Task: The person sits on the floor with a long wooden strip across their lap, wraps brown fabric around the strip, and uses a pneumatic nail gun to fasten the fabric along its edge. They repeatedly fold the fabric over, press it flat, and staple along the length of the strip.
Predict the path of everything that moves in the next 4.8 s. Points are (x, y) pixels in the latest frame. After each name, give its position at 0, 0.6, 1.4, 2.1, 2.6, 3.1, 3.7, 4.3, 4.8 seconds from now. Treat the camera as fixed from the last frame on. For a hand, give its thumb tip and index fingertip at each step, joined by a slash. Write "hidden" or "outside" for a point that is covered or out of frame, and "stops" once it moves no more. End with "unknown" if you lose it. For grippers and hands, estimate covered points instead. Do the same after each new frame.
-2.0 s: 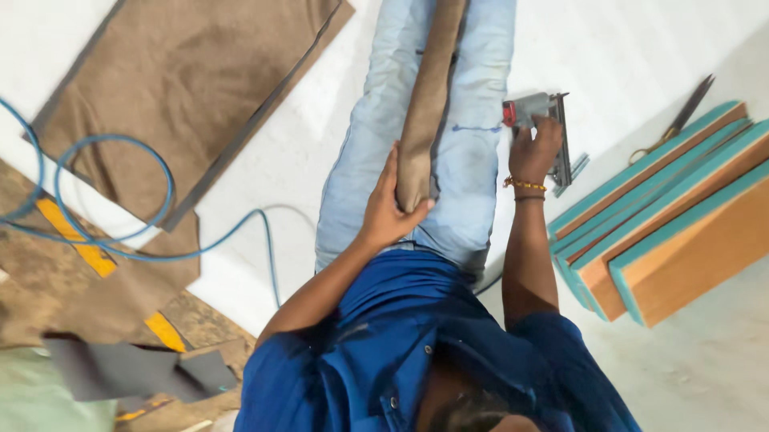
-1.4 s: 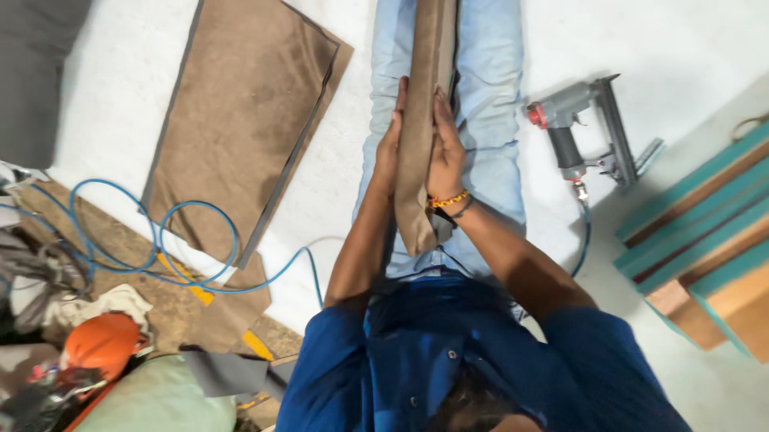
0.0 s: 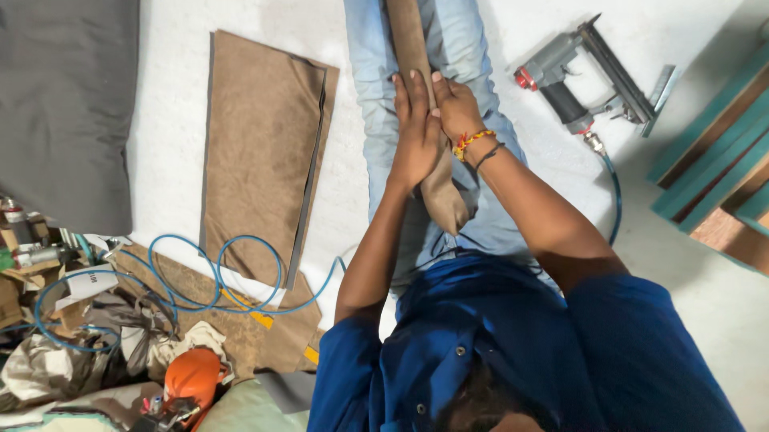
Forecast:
wooden strip wrapped in brown fabric: (412, 66) (404, 74) (406, 91) (421, 99) (423, 93) (427, 101) (429, 102) (423, 73) (431, 81)
grey and red pneumatic nail gun: (579, 78) (579, 78) (579, 78) (575, 72) (513, 25) (454, 51) (459, 62) outside (570, 37)
left hand: (433, 109)/(414, 70) (377, 51)/(374, 23) (382, 84)/(375, 59) (404, 83)/(384, 54) (413, 82)/(370, 54) (421, 88)/(370, 55) (427, 90)/(369, 48) (443, 74)/(382, 45) (405, 129)/(409, 103)
right hand: (436, 71)/(422, 90) (412, 89)/(410, 101) (405, 99)/(407, 115) (548, 112)/(576, 90) (532, 59)/(541, 38) (490, 69)/(490, 54) (492, 79)/(488, 63) (538, 39)/(537, 7) (530, 67)/(535, 60)

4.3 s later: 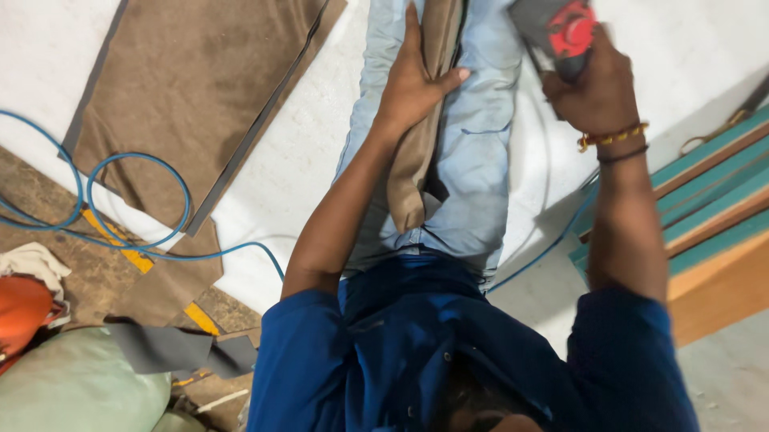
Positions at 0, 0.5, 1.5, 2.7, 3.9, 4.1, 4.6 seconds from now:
wooden strip wrapped in brown fabric: (437, 60) (443, 72) (416, 80) (416, 92) (412, 96) (410, 94) (429, 88)
grey and red pneumatic nail gun: (559, 34) (569, 91) (564, 104) (564, 104) (458, 114) (464, 112) (592, 70)
left hand: (457, 71)/(407, 7) (400, 111)/(408, 83) (386, 132)/(381, 85) (390, 98)/(391, 53) (398, 109)/(390, 53) (401, 108)/(391, 51) (399, 108)/(398, 74)
right hand: (552, 82)/(566, 53) (526, 101)/(532, 96) (413, 111)/(407, 134) (512, 109)/(514, 110) (465, 147)/(466, 141) (467, 138)/(466, 132) (562, 112)/(593, 89)

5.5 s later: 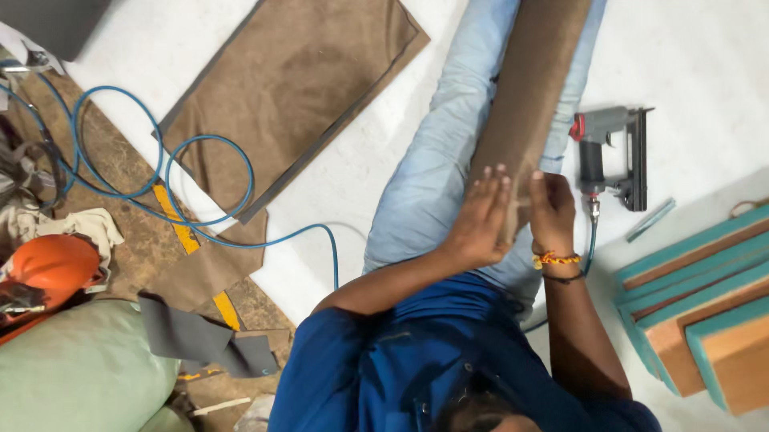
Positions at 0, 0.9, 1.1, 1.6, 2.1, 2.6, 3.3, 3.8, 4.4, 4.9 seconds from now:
wooden strip wrapped in brown fabric: (535, 78) (541, 57) (539, 64) (513, 55) (497, 58) (487, 100) (458, 122) (468, 125) stops
left hand: (508, 238)/(502, 176) (519, 230)/(518, 173) (519, 228)/(516, 161) (499, 201)/(468, 135) (442, 123)/(463, 104) (431, 143)/(451, 123) (416, 125)/(451, 126) (420, 171)/(432, 145) (441, 195)/(440, 150) (405, 118)/(410, 93)
right hand: (538, 175)/(535, 178) (540, 169)/(552, 170) (540, 164)/(563, 153) (525, 138)/(530, 125) (473, 137)/(480, 116) (459, 162)/(464, 143) (427, 170)/(434, 147) (434, 196)/(441, 169) (453, 163)/(463, 154) (453, 153)/(454, 141)

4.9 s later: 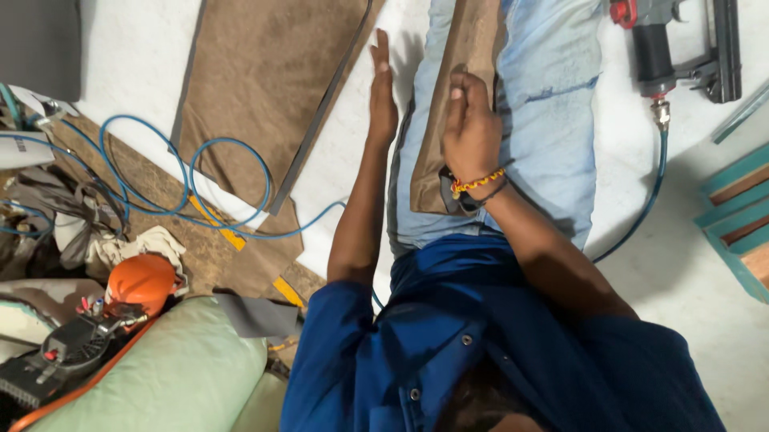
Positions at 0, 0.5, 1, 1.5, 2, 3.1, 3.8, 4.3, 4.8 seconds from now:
wooden strip wrapped in brown fabric: (470, 58) (471, 60) (473, 68) (470, 68) (471, 74) (474, 80) (469, 78) (466, 84) (469, 84)
grey and red pneumatic nail gun: (675, 36) (675, 36) (675, 36) (731, 18) (533, 109) (612, 107) (659, 94) (644, 104) (644, 104)
left hand: (394, 62)/(396, 26) (440, 83)/(443, 42) (454, 100)/(453, 43) (458, 99)/(452, 36) (463, 110)/(449, 40) (483, 113)/(472, 54) (399, 122)/(429, 103) (459, 205)/(413, 134) (454, 209)/(432, 132)
right hand: (458, 90)/(456, 75) (467, 103)/(469, 91) (674, 34)/(690, 28) (707, 56)/(737, 36) (543, 156)/(534, 133) (611, 168)/(632, 132) (643, 124)/(658, 109) (444, 185)/(457, 180) (466, 167)/(474, 166)

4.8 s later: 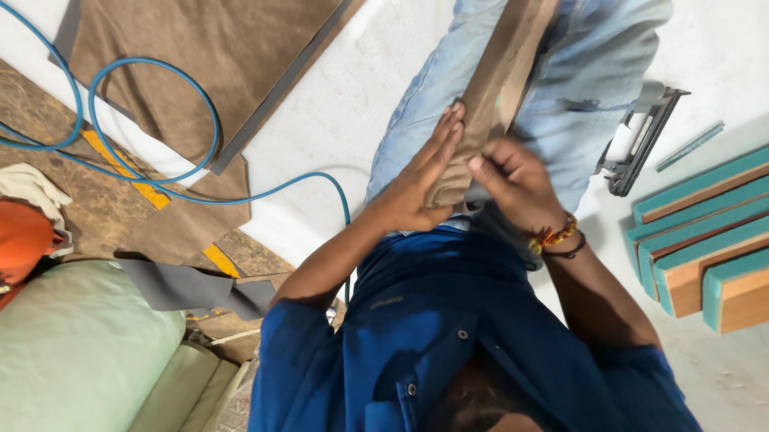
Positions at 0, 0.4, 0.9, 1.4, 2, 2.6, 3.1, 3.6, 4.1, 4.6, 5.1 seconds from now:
wooden strip wrapped in brown fabric: (502, 74) (516, 36) (505, 56) (498, 70) (504, 69) (498, 87) (489, 96) (497, 82) (495, 90) (486, 89) (502, 72)
grey and red pneumatic nail gun: (637, 128) (637, 128) (637, 128) (637, 128) (637, 128) (620, 118) (677, 183) (536, 151) (527, 171) (545, 177) (548, 177)
left hand: (453, 203)/(461, 122) (466, 182)/(461, 119) (461, 83)/(476, 36) (446, 106)/(471, 54) (468, 138)/(481, 81) (464, 126)/(494, 77) (456, 128)/(485, 81) (459, 133)/(487, 78) (449, 147)/(489, 74) (426, 112)/(436, 62) (416, 136)/(437, 103)
right hand: (475, 162)/(481, 161) (469, 121)/(468, 94) (479, 135)/(481, 114) (473, 145)/(476, 135) (468, 150)/(473, 141) (572, 131)/(604, 129) (638, 231)/(644, 221) (544, 205)/(547, 187) (535, 221)/(538, 203) (542, 222)/(538, 199) (548, 226)/(554, 192)

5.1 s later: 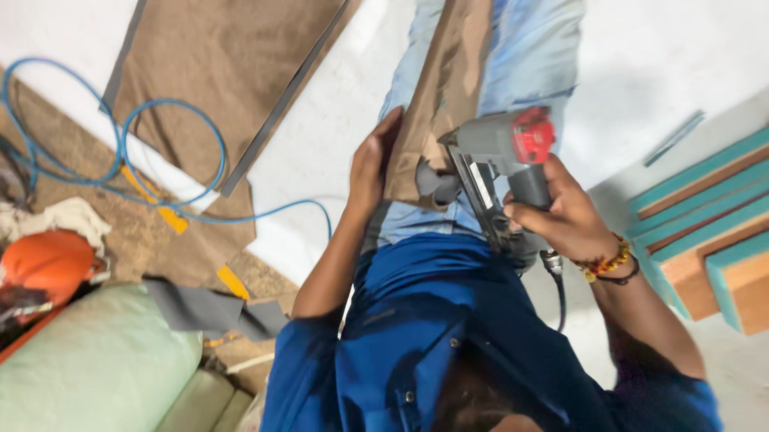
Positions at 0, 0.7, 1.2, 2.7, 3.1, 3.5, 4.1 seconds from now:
grey and red pneumatic nail gun: (502, 162) (595, 128) (675, 109) (599, 102) (604, 106) (601, 108) (647, 93)
silver strip of staples: (674, 138) (674, 138) (674, 138) (675, 156) (706, 122) (650, 82) hidden
left hand: (377, 137)/(399, 110) (460, 218)/(520, 219) (504, 273)/(535, 246) (505, 263)/(510, 247) (513, 267)/(516, 248) (520, 265)/(522, 245) (528, 289)/(533, 269)
right hand: (514, 214)/(516, 179) (600, 178)/(570, 136) (657, 135)/(629, 107) (672, 173)/(679, 171) outside (670, 32)/(681, 27) (674, 95)/(622, 95)

